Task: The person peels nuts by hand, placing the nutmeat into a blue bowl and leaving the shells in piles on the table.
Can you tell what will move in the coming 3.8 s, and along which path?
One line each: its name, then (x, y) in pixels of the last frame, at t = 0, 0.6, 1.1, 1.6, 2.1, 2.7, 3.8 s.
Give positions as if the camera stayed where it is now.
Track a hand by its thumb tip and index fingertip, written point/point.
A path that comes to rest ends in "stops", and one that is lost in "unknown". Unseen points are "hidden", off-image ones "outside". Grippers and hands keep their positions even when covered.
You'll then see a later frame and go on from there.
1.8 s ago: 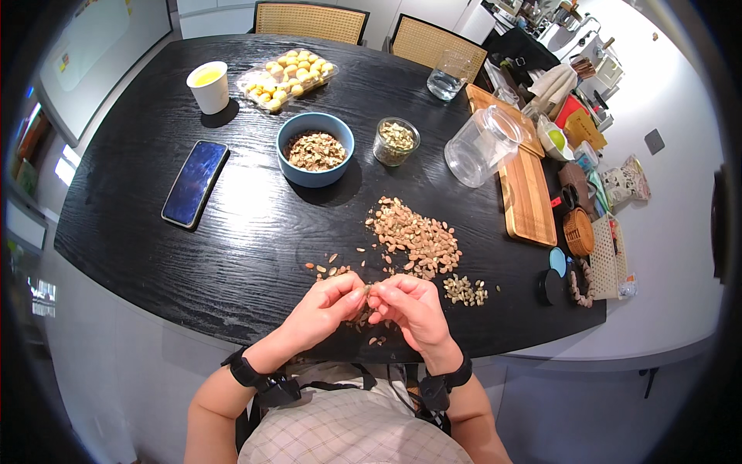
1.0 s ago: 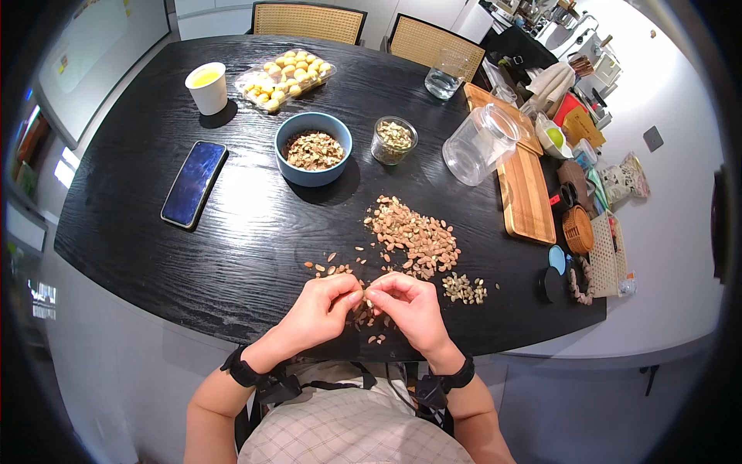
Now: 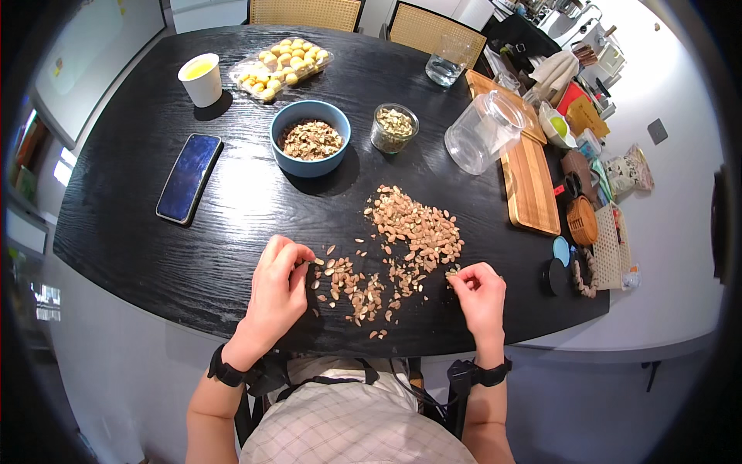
left hand: (303, 264)/(308, 258) (316, 269)/(323, 260) (353, 285)/(360, 300) (353, 290)/(355, 302) (352, 294)/(350, 288) (355, 297)/(352, 292) (353, 296)/(355, 285)
right hand: (455, 272)/(458, 274) (366, 279)/(368, 275) (366, 284)/(359, 282) (363, 290)/(356, 288) (359, 290)/(362, 287) stops

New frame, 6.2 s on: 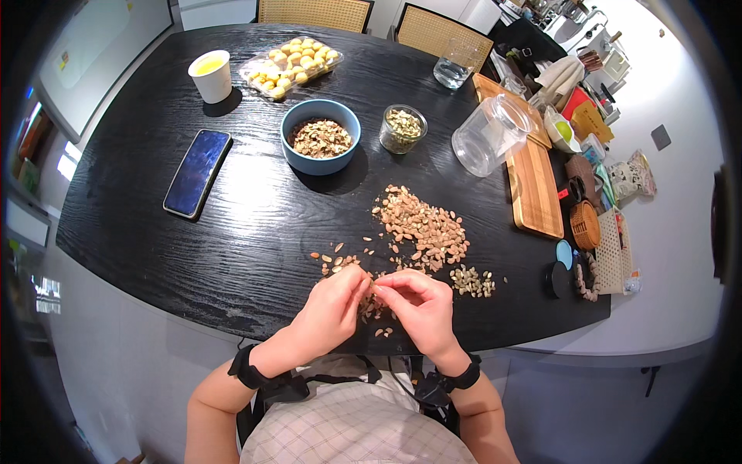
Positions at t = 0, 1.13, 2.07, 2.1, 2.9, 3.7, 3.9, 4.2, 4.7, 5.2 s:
pile of empty seed shells: (370, 303) (370, 303) (370, 303) (370, 303) (370, 303) (370, 303) (385, 286) (377, 288) (370, 292) (357, 267)
small pumpkin seed: hidden hidden hidden hidden hidden hidden hidden hidden (399, 249) (415, 275)
left hand: (364, 286)/(361, 287) (364, 285)/(360, 289) (364, 287)/(357, 291) (364, 287)/(357, 291) (322, 285)/(333, 253) (318, 281)/(290, 231) (349, 305)/(341, 246) (348, 290)/(338, 233) (362, 307)/(366, 258) (387, 308)/(398, 271)
right hand: (381, 286)/(378, 281) (377, 289)/(377, 281) (378, 285)/(370, 284) (378, 285)/(370, 283) (423, 305)/(420, 291) (414, 329)/(443, 285) (394, 338)/(434, 278) (363, 333)/(392, 262) (408, 254)/(408, 245) (421, 276)/(422, 273)

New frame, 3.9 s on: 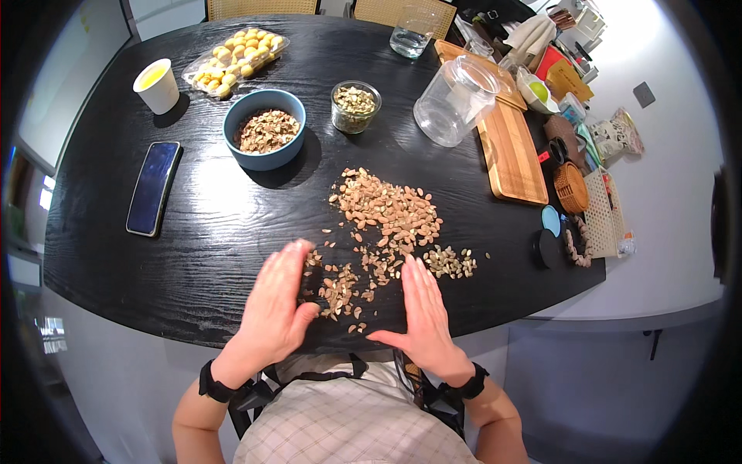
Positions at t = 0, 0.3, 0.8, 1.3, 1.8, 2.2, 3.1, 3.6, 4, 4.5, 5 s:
pile of empty seed shells: (344, 284) (334, 288) (330, 292) (320, 263) (295, 264) stops
small pumpkin seed: hidden hidden (365, 236) (386, 263) (371, 292) (369, 280) stops
left hand: (317, 303)/(300, 243) (307, 292)/(294, 229) (331, 305)/(326, 252) (360, 301)/(366, 261) (367, 293)/(362, 299) (363, 276)/(361, 298) (364, 289)/(353, 301) (359, 287)/(363, 302) (358, 278)/(359, 303) (359, 283)/(360, 290) (352, 301)/(365, 285)
right hand: (373, 330)/(407, 263) (338, 329)/(358, 252) (375, 241)/(374, 232) (392, 264)/(392, 260) (373, 294)/(369, 288) (376, 285)/(371, 276) (368, 289)/(366, 288) (365, 288)/(363, 284) (369, 282)/(362, 278) (376, 279)/(364, 276) (372, 281)/(367, 276)

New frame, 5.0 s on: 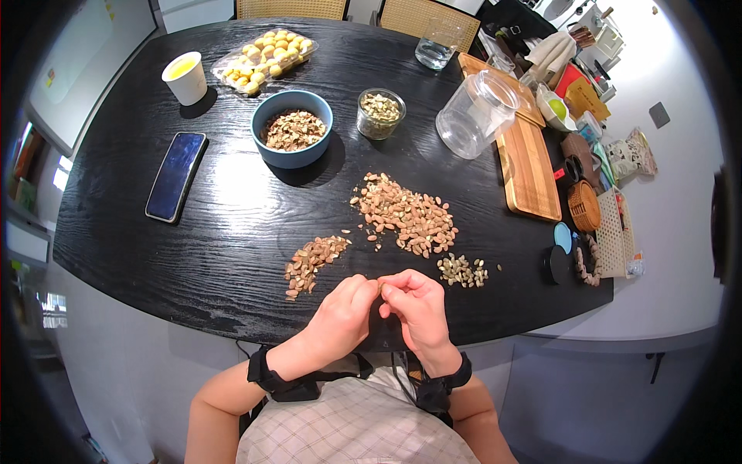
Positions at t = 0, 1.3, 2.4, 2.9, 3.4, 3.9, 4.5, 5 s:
small pumpkin seed: (379, 282) (372, 278) (375, 286) (377, 285) (374, 279) (365, 258) (369, 263) (372, 273)
left hand: (365, 302)/(379, 287) (367, 279)/(364, 298) (373, 280)/(366, 295) (371, 277)/(373, 284) (367, 271)/(371, 284) (368, 281)/(375, 283) (352, 276)/(355, 275) (365, 270)/(371, 285)
right hand: (387, 284)/(382, 278) (381, 279)/(379, 270) (382, 288)/(383, 282) (383, 284)/(380, 280) (384, 284)/(381, 276) (387, 284)/(388, 278) (378, 270)/(379, 262) (384, 280)/(380, 269)

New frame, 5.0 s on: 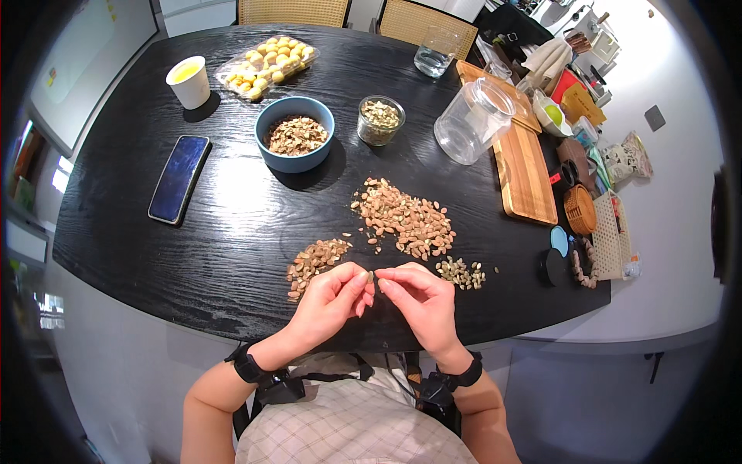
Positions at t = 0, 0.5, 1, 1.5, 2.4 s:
small pumpkin seed: (372, 275) (375, 279) (370, 279) (379, 282) (442, 267)
left hand: (365, 272)/(371, 287) (370, 272)/(373, 287) (364, 274)/(361, 290) (365, 283)/(364, 289) (388, 324)/(404, 286)
right hand: (384, 282)/(379, 270) (382, 284)/(376, 275) (385, 277)/(377, 269) (386, 281)/(382, 279) (445, 266)/(446, 264)

